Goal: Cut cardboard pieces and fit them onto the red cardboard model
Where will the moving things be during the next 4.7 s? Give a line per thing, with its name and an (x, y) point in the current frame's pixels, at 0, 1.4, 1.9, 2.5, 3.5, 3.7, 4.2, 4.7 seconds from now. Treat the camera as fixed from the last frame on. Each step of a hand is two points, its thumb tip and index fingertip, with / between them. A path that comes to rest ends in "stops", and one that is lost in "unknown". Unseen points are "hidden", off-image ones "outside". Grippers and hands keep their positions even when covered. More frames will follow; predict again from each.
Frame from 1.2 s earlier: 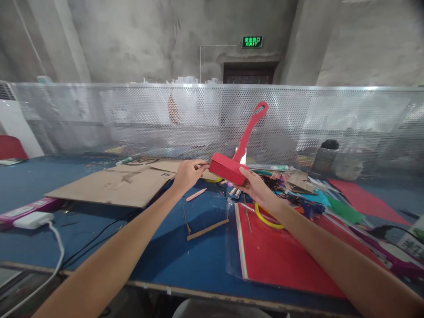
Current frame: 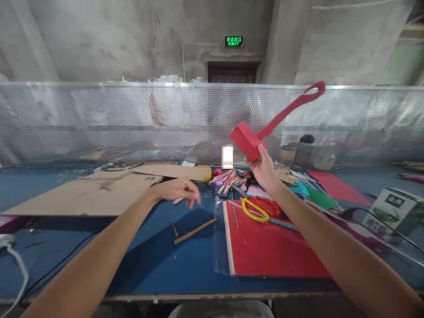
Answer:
red cardboard model: (248, 141) (209, 188) stops
blue hot glue gun: (289, 202) (289, 202) (289, 202) (296, 206) (285, 168) (282, 163) (253, 172) (204, 177)
left hand: (200, 198)/(199, 206) (198, 197)/(198, 184) (198, 197)/(199, 182) (197, 197)/(199, 182) (198, 197)/(198, 182) (197, 197)/(199, 182) (198, 197)/(198, 181) (198, 199)/(203, 183)
right hand: (259, 146)/(256, 147) (232, 182)/(235, 181) (282, 200)/(291, 202) (288, 201)/(291, 202) (283, 175)/(296, 176) (278, 170)/(294, 170) (255, 179)/(255, 180) (216, 184)/(218, 189)

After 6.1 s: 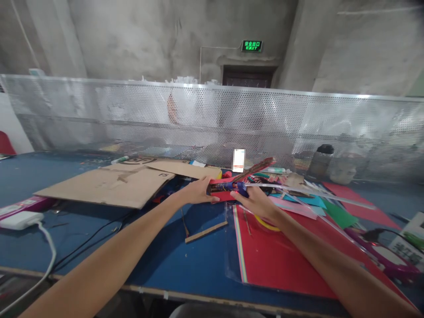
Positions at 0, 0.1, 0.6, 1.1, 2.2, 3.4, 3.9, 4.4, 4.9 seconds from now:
blue hot glue gun: (237, 187) (236, 188) (235, 189) (234, 189) (234, 188) (233, 188) (238, 187) (250, 184) (263, 180)
right hand: (232, 192)/(231, 191) (231, 192)/(232, 193) (229, 194)/(233, 195) (227, 194)/(233, 194) (227, 194)/(232, 194) (227, 194)/(232, 193) (232, 192)/(234, 193) (243, 189)/(249, 195) (255, 183)/(263, 192)

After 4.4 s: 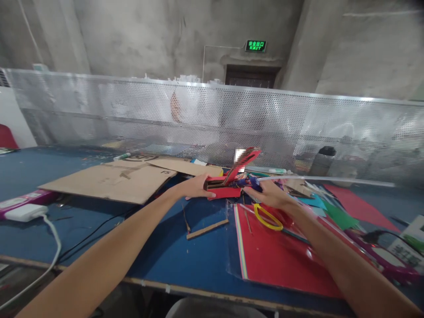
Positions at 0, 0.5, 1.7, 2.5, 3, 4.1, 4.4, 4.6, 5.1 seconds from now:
blue hot glue gun: (252, 183) (265, 180) (262, 178) (264, 177) (262, 177) (263, 178) stops
right hand: (245, 188)/(250, 194) (257, 182)/(265, 192) (255, 181)/(258, 188) (257, 180)/(258, 185) (255, 181)/(258, 187) (256, 183)/(259, 188) (257, 183)/(268, 195) (257, 183)/(261, 193) (257, 180)/(262, 191)

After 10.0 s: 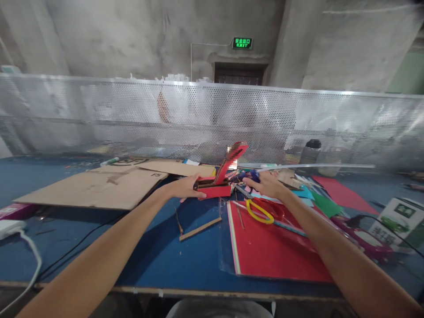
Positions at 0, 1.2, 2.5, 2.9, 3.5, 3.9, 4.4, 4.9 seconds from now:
blue hot glue gun: (252, 176) (256, 173) (261, 168) (262, 176) (263, 188) stops
narrow brown cardboard strip: (201, 229) (201, 229) (201, 229) (201, 229) (201, 229) (201, 229) (195, 235) (211, 190)
right hand: (244, 179)/(254, 188) (247, 175)/(251, 187) (255, 180)/(261, 180) unknown

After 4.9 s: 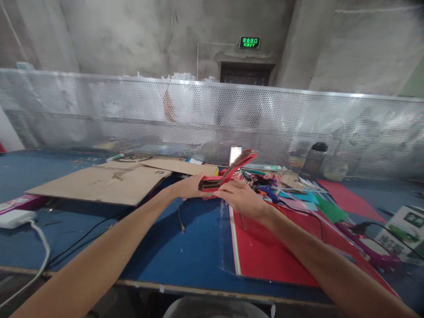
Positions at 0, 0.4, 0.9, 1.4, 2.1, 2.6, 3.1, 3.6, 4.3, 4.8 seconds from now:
narrow brown cardboard strip: (213, 190) (213, 188) (212, 187) (212, 186) (218, 187) stops
left hand: (212, 197)/(209, 181) (212, 198)/(210, 183) (211, 198)/(210, 184) (211, 199)/(209, 184) (210, 199)/(212, 181) (211, 184)/(211, 179) (214, 189)/(214, 188) stops
right hand: (223, 197)/(213, 196) (222, 192)/(216, 191) (223, 192)/(215, 189) (223, 191)/(218, 192) (232, 190)/(230, 178) stops

